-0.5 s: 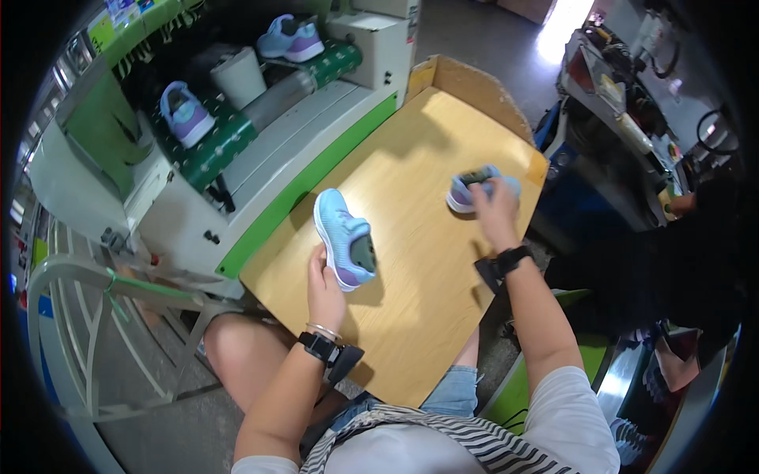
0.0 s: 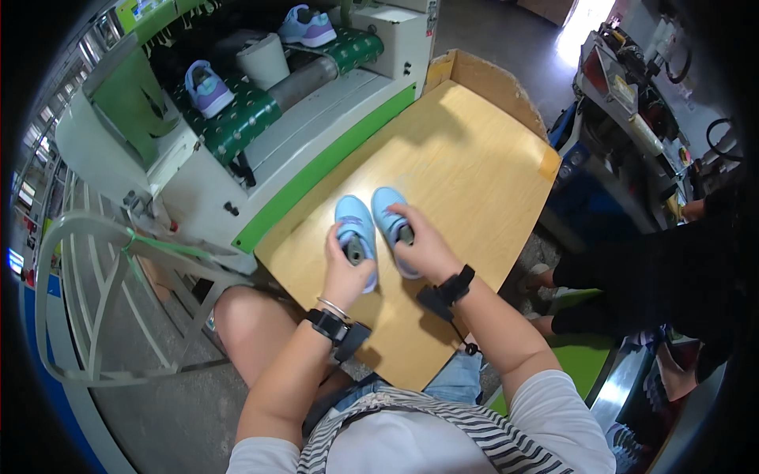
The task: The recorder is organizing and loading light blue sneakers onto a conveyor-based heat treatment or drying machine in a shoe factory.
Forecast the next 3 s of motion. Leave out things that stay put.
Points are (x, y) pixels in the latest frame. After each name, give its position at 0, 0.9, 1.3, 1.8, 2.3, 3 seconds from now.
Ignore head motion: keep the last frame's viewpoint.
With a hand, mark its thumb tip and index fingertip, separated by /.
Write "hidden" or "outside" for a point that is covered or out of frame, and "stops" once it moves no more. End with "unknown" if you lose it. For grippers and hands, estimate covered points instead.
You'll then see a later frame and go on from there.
light blue sneaker: (355, 237) (358, 268) stops
light blue sneaker: (396, 225) (397, 255) (397, 255) (399, 256) hidden hidden
left hand: (371, 259)/(337, 224) (387, 311)/(335, 262) stops
right hand: (405, 240)/(399, 206) (391, 288)/(415, 245) stops

